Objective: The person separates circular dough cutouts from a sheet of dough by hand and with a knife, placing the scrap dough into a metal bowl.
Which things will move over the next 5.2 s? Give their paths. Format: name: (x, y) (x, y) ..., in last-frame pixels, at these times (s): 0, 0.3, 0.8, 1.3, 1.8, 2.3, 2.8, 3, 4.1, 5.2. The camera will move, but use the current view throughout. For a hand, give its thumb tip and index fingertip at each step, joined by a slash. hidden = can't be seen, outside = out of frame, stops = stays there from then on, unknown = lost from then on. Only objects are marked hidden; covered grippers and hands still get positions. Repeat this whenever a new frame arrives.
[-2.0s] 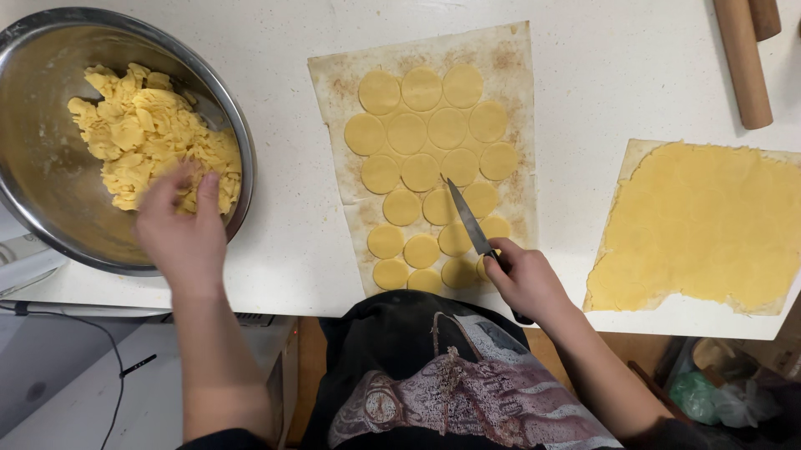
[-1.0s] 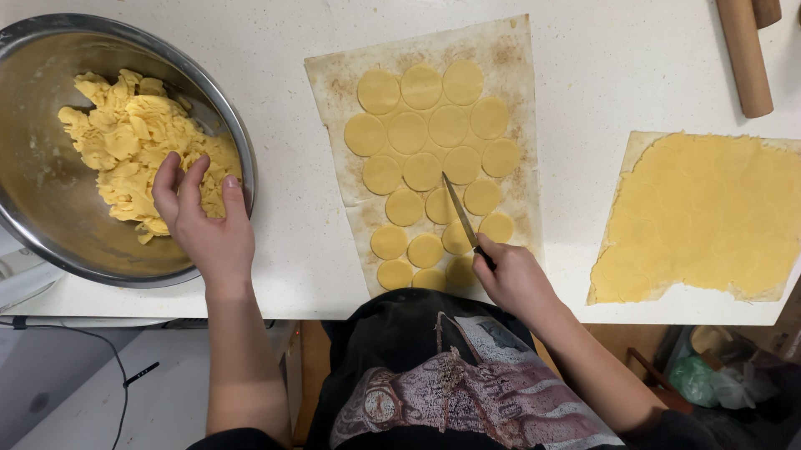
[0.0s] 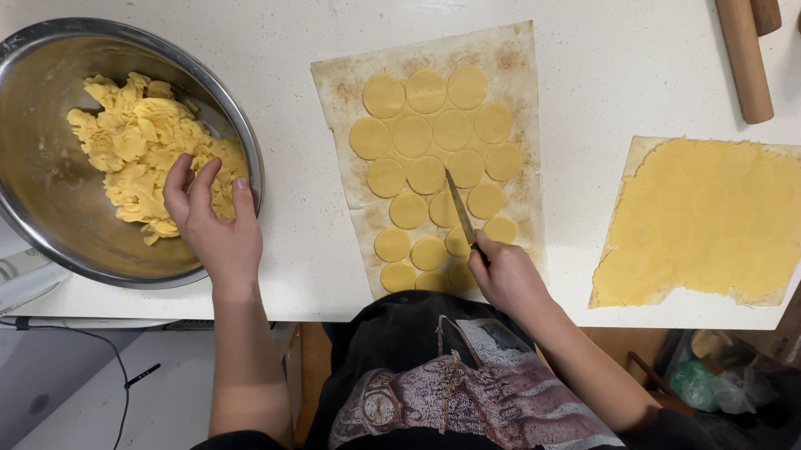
black-handled kitchen knife: (473, 240) (471, 229) (471, 225) (470, 226) (516, 223) (524, 239) (505, 239) (505, 238) (504, 231) (512, 217)
thin strip of scrap dough: hidden hidden (438, 149) (437, 147) (235, 171) hidden hidden hidden hidden hidden
left hand: (241, 184)/(222, 165) (241, 184)/(223, 165) (376, 188)/(370, 165) (431, 159)/(434, 138) (240, 177)/(227, 162) (294, 223)/(284, 204) (352, 219)/(348, 199) (353, 221)/(349, 202) (354, 218)/(350, 199) (456, 160)/(457, 139)
right hand: (473, 254)/(478, 233) (471, 241)/(476, 220) (472, 239)/(475, 217) (471, 241)/(473, 217) (524, 239)/(518, 213) (528, 253)/(526, 232) (508, 252)/(507, 234) (506, 248)/(506, 230) (504, 241)/(504, 223) (517, 232)/(511, 213)

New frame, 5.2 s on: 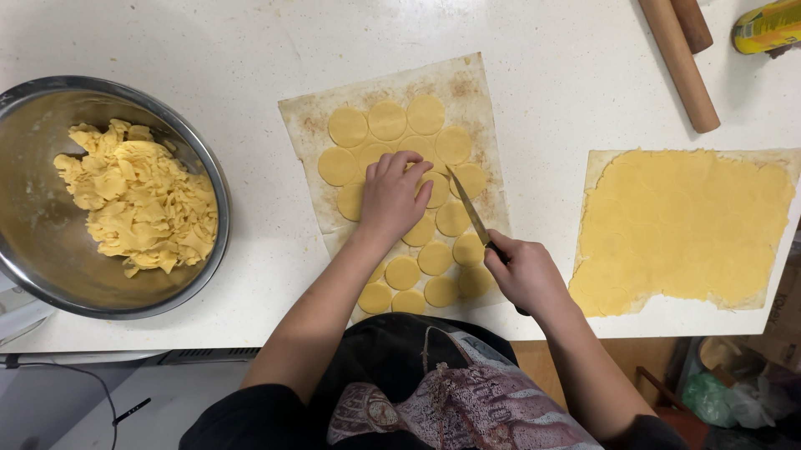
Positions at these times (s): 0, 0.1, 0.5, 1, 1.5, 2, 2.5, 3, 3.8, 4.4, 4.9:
black-handled kitchen knife: (484, 238) (484, 237) (487, 232) (487, 228) (489, 229) (488, 230) (471, 254) (519, 231) (501, 231) (501, 237) (519, 233)
small dough scrap: hidden hidden hidden hidden (442, 169) (440, 168) (408, 179) hidden hidden hidden hidden
small dough scrap: hidden hidden hidden hidden hidden hidden hidden hidden (447, 173) (448, 177) (337, 189)
left hand: (429, 186)/(429, 167) (428, 186)/(428, 167) (425, 186)/(426, 168) (426, 184)/(425, 166) (430, 189)/(433, 169) (432, 196)/(437, 170) (412, 191)/(406, 180) (194, 241)/(166, 231) (438, 186)/(440, 175) (442, 182)/(445, 174) (341, 195)/(332, 188)
right hand: (489, 251)/(484, 233) (490, 250)/(484, 233) (490, 242)/(486, 229) (493, 239)/(488, 220) (495, 238)/(490, 219) (492, 239)/(485, 224) (482, 268)/(468, 247) (526, 242)/(516, 223) (506, 239)/(498, 227) (508, 247)/(497, 232) (526, 243)/(517, 229)

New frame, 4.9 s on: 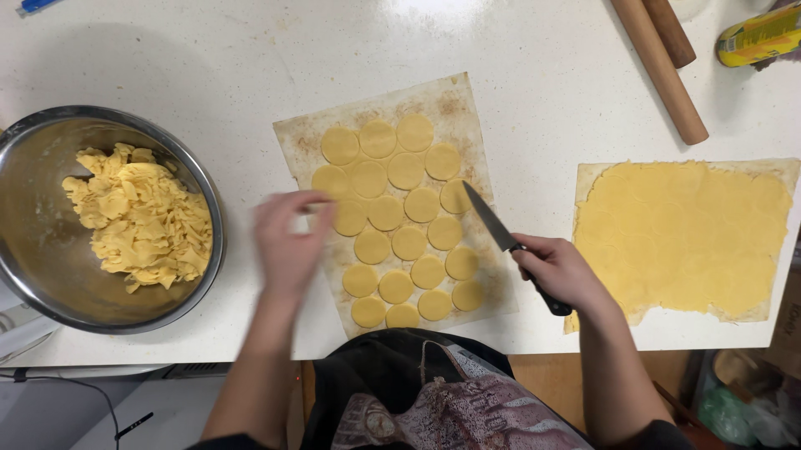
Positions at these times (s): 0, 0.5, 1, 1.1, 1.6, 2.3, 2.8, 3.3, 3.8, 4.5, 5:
black-handled kitchen knife: (509, 244) (540, 195) (550, 168) (549, 168) (545, 167) (547, 167) (534, 200) (556, 171) (544, 172) (544, 171) (540, 180)
left hand: (332, 210)/(323, 203) (272, 235)/(262, 224) (369, 244)/(366, 229) (367, 242)/(364, 227) (368, 242)/(366, 227) (380, 241)/(379, 228) (435, 227)/(441, 219) (159, 253)/(142, 248) (263, 222)/(253, 219) (392, 235)/(385, 220) (402, 227)/(396, 210)
right hand: (516, 254)/(508, 240) (548, 207)/(549, 198) (547, 166)/(549, 173) (545, 166)/(549, 174) (540, 168)/(542, 174) (543, 166)/(547, 173) (529, 202)/(529, 202) (549, 171)/(554, 175) (538, 171)/(541, 175) (539, 173)/(542, 176) (536, 182)/(537, 184)

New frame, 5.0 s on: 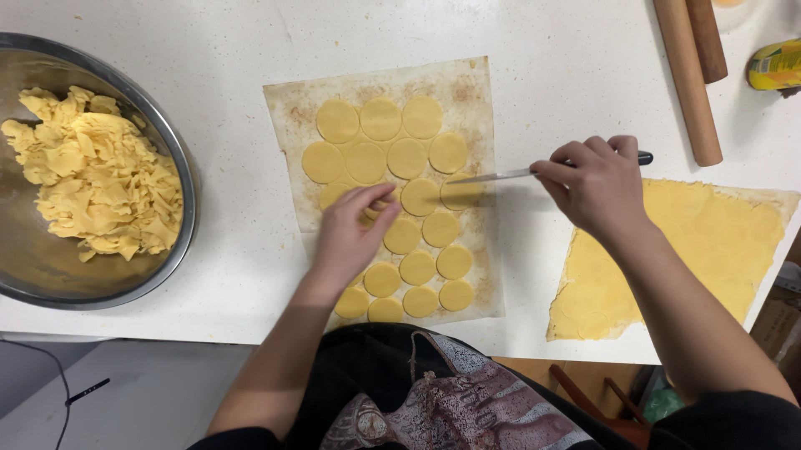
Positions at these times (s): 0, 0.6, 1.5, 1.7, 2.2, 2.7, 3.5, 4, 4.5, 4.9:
black-handled kitchen knife: (546, 170) (552, 173) (549, 163) (548, 162) (548, 164) (551, 163) (572, 171) (556, 173) (545, 157) (538, 158)
left hand: (398, 208)/(393, 189) (354, 217)/(349, 212) (403, 230)/(401, 212) (402, 227)/(402, 211) (412, 217)/(410, 203) (417, 218)/(415, 203) (450, 172)/(450, 172) (365, 167)/(359, 164) (137, 218)/(138, 209) (122, 205)/(109, 196)
right hand: (541, 171)/(542, 174) (547, 176)/(547, 177) (543, 166)/(544, 167) (540, 166)/(543, 168) (541, 166)/(542, 169) (544, 166)/(544, 167) (568, 174)/(567, 174) (552, 173)/(552, 174) (538, 158)/(539, 160) (530, 160)/(533, 162)

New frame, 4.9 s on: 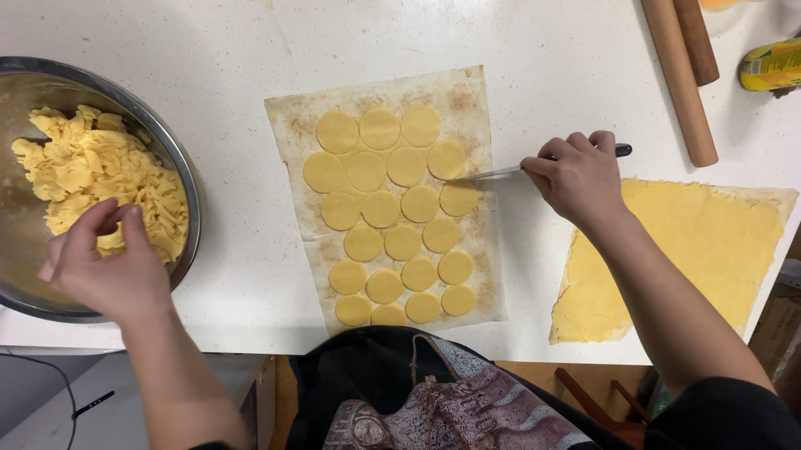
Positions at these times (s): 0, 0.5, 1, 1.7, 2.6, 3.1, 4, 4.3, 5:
black-handled kitchen knife: (537, 166) (556, 162) (546, 160) (538, 256) (494, 321) (501, 313) (498, 304) (500, 291) (482, 308)
parchment sheet with dough circles: (389, 205) (389, 205) (389, 205) (389, 205) (389, 205) (389, 205) (384, 189) (383, 179) (384, 170)
left hand: (130, 221)/(117, 213) (369, 216)/(371, 171) (379, 219)/(374, 191) (425, 289)/(420, 256) (155, 273)/(143, 263) (220, 291)/(203, 276) (333, 54)/(331, 35) (387, 49)/(379, 38) (334, 41)/(322, 29)
right hand: (530, 168)/(532, 169) (550, 164)/(551, 166) (538, 162)/(539, 164) (504, 264)/(502, 259) (503, 335)/(502, 324) (485, 302)/(486, 319) (481, 288)/(481, 292) (482, 279)/(481, 288) (465, 293)/(461, 293)

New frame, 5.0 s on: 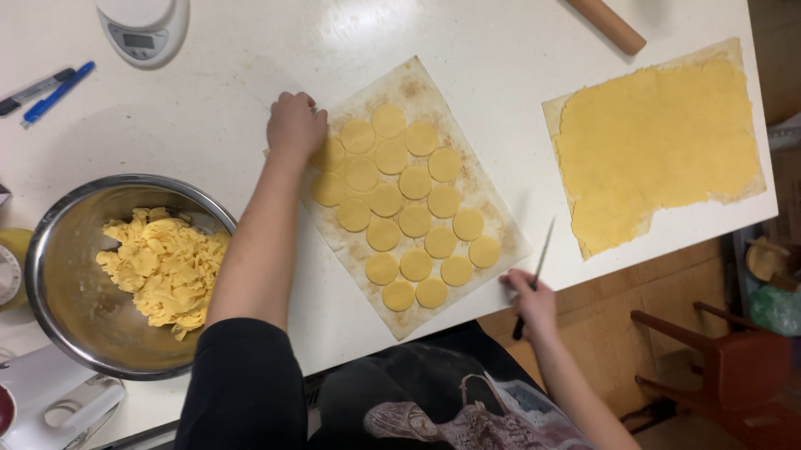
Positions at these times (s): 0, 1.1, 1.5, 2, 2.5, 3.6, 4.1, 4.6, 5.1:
black-handled kitchen knife: (534, 281) (534, 301) (539, 308) (552, 295) (633, 267) (650, 184) (646, 178) (503, 85) (325, 115)
parchment sheet with dough circles: (400, 198) (407, 259) (404, 271) (410, 279) (459, 304) (470, 223) (469, 228) (436, 241) (413, 236)
left hand: (323, 115)/(311, 110) (398, 371)/(397, 379) (387, 381)/(379, 376) (400, 395)/(404, 399) (449, 412)/(452, 424) (336, 270)/(321, 269) (340, 293)/(336, 302) (392, 365)/(395, 376) (494, 352)/(491, 361)
right hand: (513, 274)/(510, 276) (520, 310)/(519, 311) (524, 316)/(524, 319) (542, 310)/(538, 311) (608, 284)/(603, 286) (634, 204)/(636, 208) (630, 196)/(638, 204) (506, 105)/(521, 93) (337, 115)/(340, 114)

